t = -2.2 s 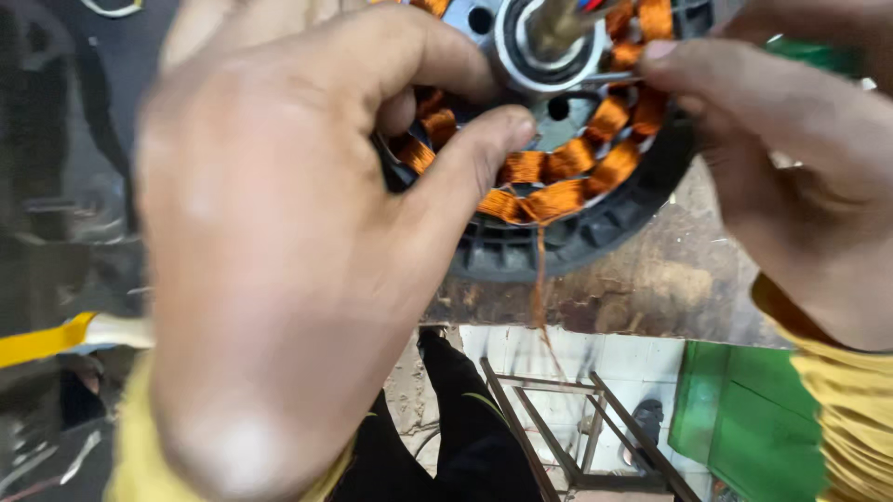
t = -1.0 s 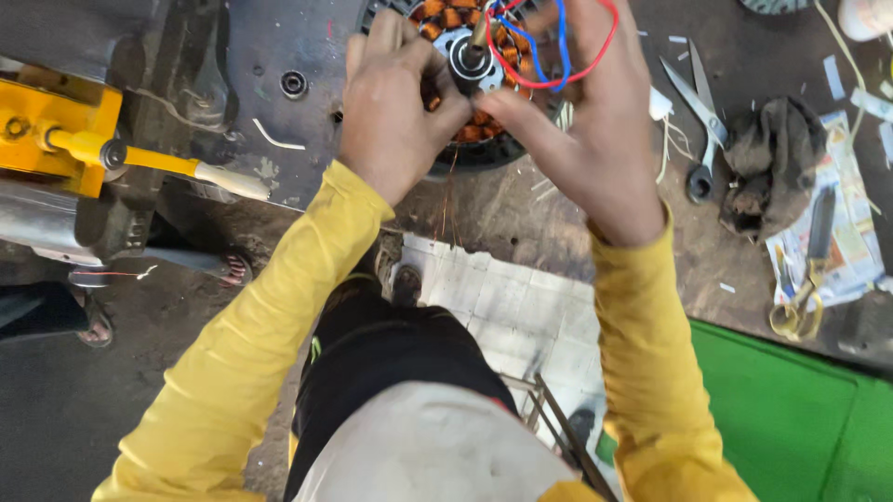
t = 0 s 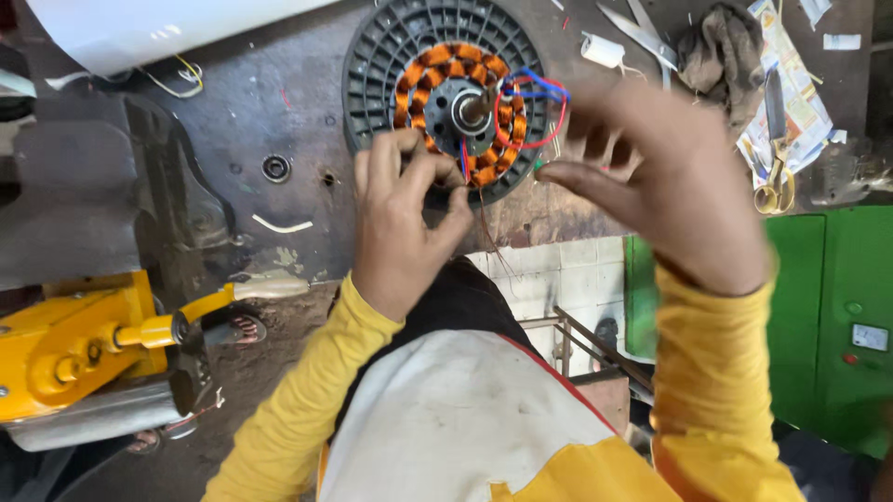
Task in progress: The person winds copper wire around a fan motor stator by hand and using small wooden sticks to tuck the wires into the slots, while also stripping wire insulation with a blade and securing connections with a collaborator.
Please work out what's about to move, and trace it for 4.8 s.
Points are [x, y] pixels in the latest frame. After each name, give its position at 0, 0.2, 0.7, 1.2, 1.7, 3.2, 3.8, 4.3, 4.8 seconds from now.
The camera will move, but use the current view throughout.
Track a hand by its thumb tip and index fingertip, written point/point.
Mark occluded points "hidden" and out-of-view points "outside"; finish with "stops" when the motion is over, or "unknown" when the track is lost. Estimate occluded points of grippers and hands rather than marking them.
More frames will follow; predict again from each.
left hand: [460, 197]/[447, 178] [476, 195]/[467, 181] [478, 172]/[479, 147] [457, 166]/[458, 149] [452, 182]/[460, 161] [456, 175]/[463, 152] [441, 162]/[443, 139] [393, 116]/[380, 101] [406, 145]/[405, 138]
right hand: [545, 169]/[558, 115] [509, 193]/[495, 160] [494, 175]/[502, 153] [508, 160]/[519, 141] [518, 168]/[522, 152] [542, 164]/[552, 144] [490, 161]/[497, 129] [582, 164]/[590, 142] [728, 120]/[757, 99]

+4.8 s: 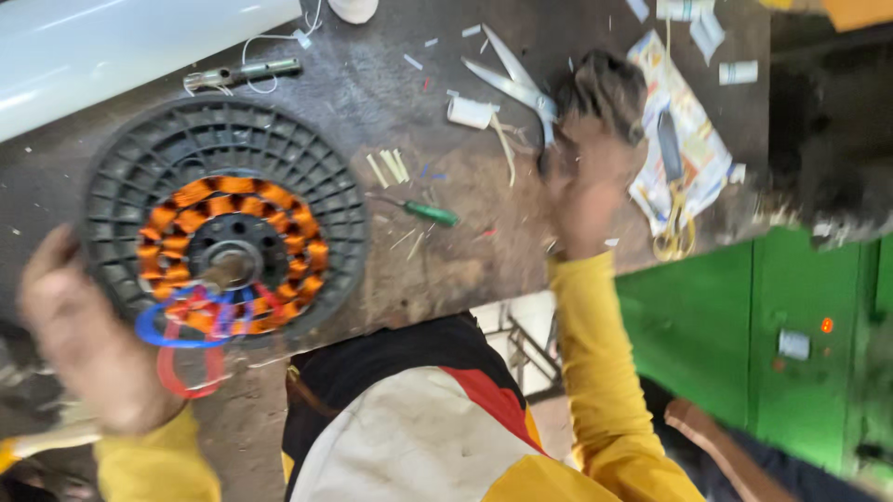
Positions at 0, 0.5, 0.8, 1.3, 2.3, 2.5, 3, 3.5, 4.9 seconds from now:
dirty brown rag: [603, 100] [635, 179] [387, 374] [257, 415] [342, 396] [402, 374] [208, 370] [219, 360] [193, 348]
thin copper wire ends: [307, 390] [276, 377] [255, 369] [204, 349] [170, 366] [161, 371] hidden hidden hidden
left hand: [81, 288]/[100, 265] [201, 501]/[230, 413] [261, 455]/[244, 418] [191, 461]/[177, 442] [126, 354]/[116, 338] [128, 357]/[112, 336] [125, 357]/[114, 337] [127, 358]/[130, 336] [133, 364]/[137, 338]
right hand: [548, 149]/[570, 126] [667, 190]/[689, 164] [396, 357]/[379, 326] [223, 374]/[204, 370] [385, 410]/[384, 394] [468, 385]/[455, 370] [200, 352]/[205, 324] [177, 343]/[181, 334] [165, 357]/[159, 328]

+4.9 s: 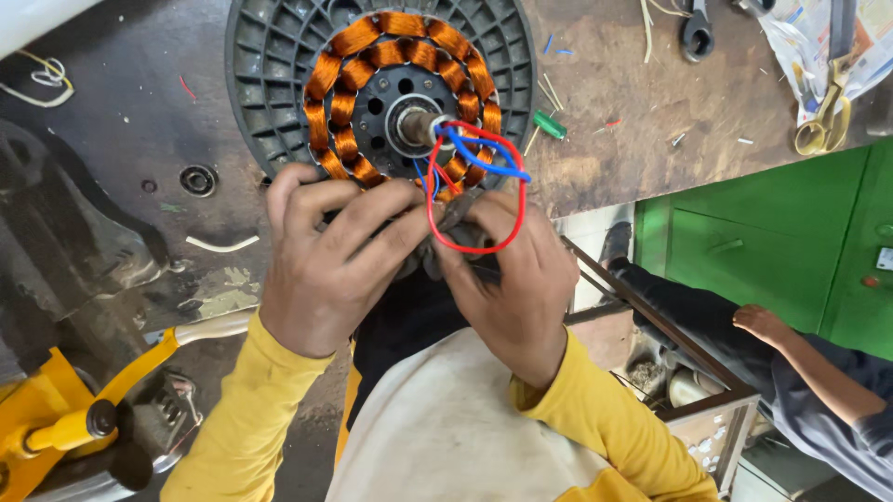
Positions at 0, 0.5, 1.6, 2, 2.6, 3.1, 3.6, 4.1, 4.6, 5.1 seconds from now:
dirty brown rag: [460, 230] [457, 255] [606, 275] [481, 283] [477, 254] [489, 255] [456, 267] [502, 291] [528, 302] [620, 242]
thin copper wire ends: hidden hidden [483, 312] [437, 239] [496, 258] [472, 248] [447, 237] [486, 255] [456, 239] [464, 240]
left hand: [410, 241]/[432, 212] [413, 241]/[433, 209] [445, 287]/[453, 279] [484, 356]/[503, 343] [425, 233]/[424, 200] [425, 238]/[404, 209] [419, 231]/[419, 205] [415, 232]/[412, 208] [397, 428]/[393, 431] [485, 234]/[510, 213]
right hand: [445, 235]/[470, 200] [461, 258]/[473, 230] [684, 233]/[642, 223] [470, 236]/[444, 234] [450, 269]/[470, 217] [465, 229]/[477, 201] [466, 260]/[475, 246] [537, 291]/[544, 285] [562, 332]/[549, 295] [662, 215]/[663, 190]

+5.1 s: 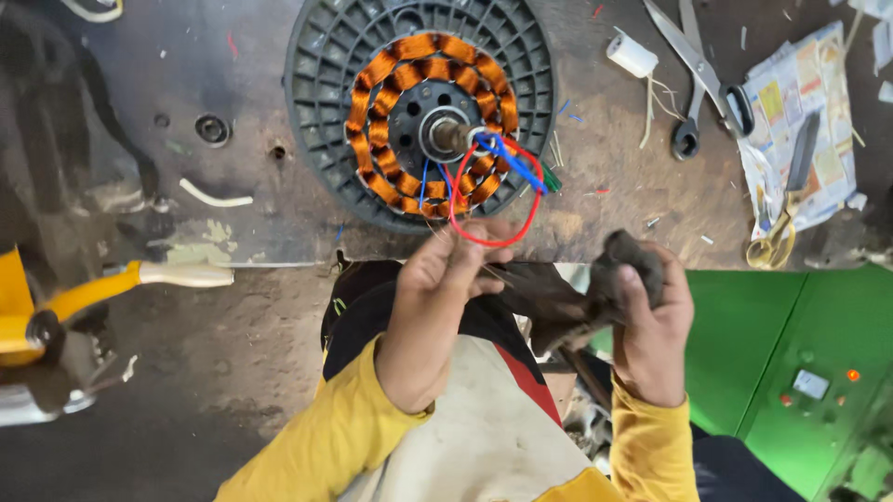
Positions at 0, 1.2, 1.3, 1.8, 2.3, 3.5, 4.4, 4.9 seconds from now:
dirty brown rag: [586, 290] [447, 263] [450, 283] [506, 324] [503, 330] [394, 310] [492, 346] [579, 293]
thin copper wire ends: [453, 244] [436, 253] [434, 256] [447, 258] [422, 249] [395, 269] [407, 277] [475, 250]
left hand: [473, 244]/[498, 233] [463, 313]/[454, 318] [456, 310]/[453, 312] [443, 284]/[447, 245] [430, 260]/[445, 254] [388, 358]/[394, 322] [429, 411]/[409, 336] [499, 280]/[520, 278]
right hand: [628, 274]/[633, 253] [479, 264]/[473, 260] [480, 293]/[478, 282] [548, 321]/[556, 296] [534, 317]/[541, 304] [411, 284]/[420, 291] [546, 335]/[523, 327] [610, 262]/[600, 254]

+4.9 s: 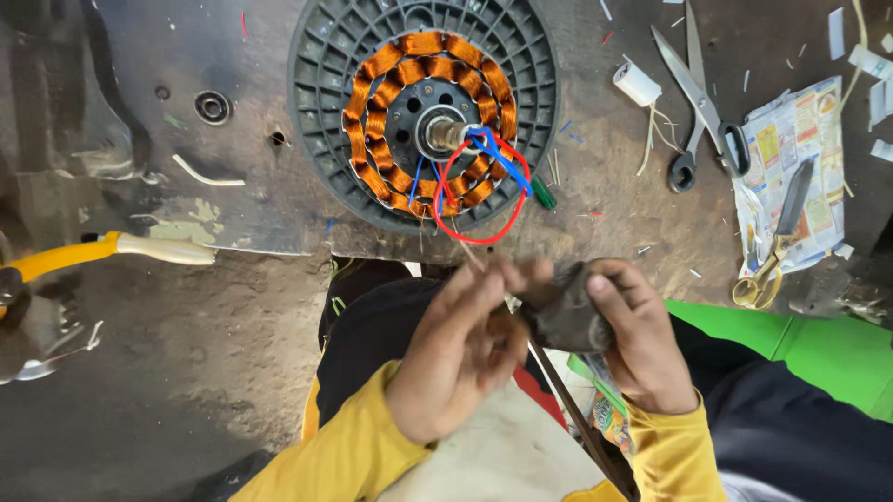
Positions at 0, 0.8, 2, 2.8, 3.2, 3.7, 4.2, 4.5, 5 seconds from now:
dirty brown rag: [565, 310] [454, 312] [651, 170] stops
thin copper wire ends: [467, 251] [454, 253] [421, 243] [459, 277] [438, 246] stops
thin cream insulation sleeve: hidden hidden [525, 198] [525, 198] [525, 198] [525, 198] [525, 198] [525, 198] [539, 211]
thin cream insulation sleeve: hidden hidden [522, 184] [522, 184] [522, 184] [522, 184] [522, 184] [522, 184] [524, 202]
left hand: [488, 280]/[509, 283] [444, 373]/[439, 349] [346, 248]/[304, 265] [321, 284]/[343, 250] [391, 214]/[420, 194] [284, 170]/[273, 153] [414, 192]/[422, 152] [391, 209]/[379, 191] [530, 198]/[529, 197]
right hand: [597, 282]/[588, 274] [450, 292]/[454, 292] unknown

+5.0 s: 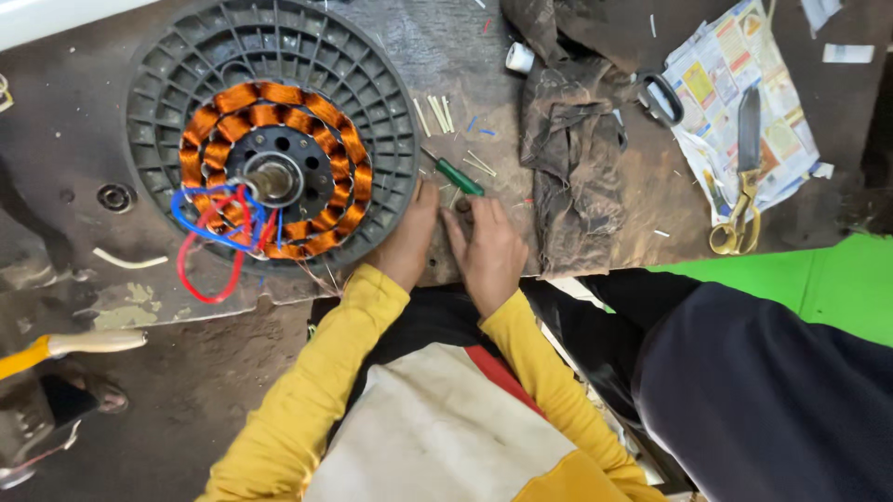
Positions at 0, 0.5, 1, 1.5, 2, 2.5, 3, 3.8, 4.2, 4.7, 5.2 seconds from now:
thin copper wire ends: [324, 279] [324, 279] [324, 279] [324, 279] [324, 279] [370, 267] [428, 246] [489, 254] [505, 247] [506, 248] [472, 261]
thin cream insulation sleeve: [455, 202] [472, 211] [490, 205] [472, 224] [447, 249] [411, 286] [517, 246] [560, 271] [566, 274] [563, 276] [518, 273]
thin cream insulation sleeve: [429, 199] [433, 220] [486, 204] hidden hidden hidden hidden hidden hidden hidden hidden
left hand: [427, 195]/[427, 194] [436, 231]/[437, 206] [480, 222]/[479, 209] [370, 324]/[369, 282] [129, 265]/[113, 231] [218, 253]/[229, 215] [341, 255]/[339, 230] [433, 244]/[432, 217] [457, 248]/[445, 206] [451, 245]/[442, 212] [374, 277]/[376, 233]
right hand: [449, 215]/[463, 206] [474, 219]/[486, 200] [499, 221]/[488, 209] [474, 239]/[473, 227] [297, 242]/[266, 217] [326, 255]/[325, 250] [446, 254]/[456, 231] [532, 282]/[542, 255] [527, 270]/[545, 254] [513, 263]/[531, 255] [470, 280]/[483, 261]

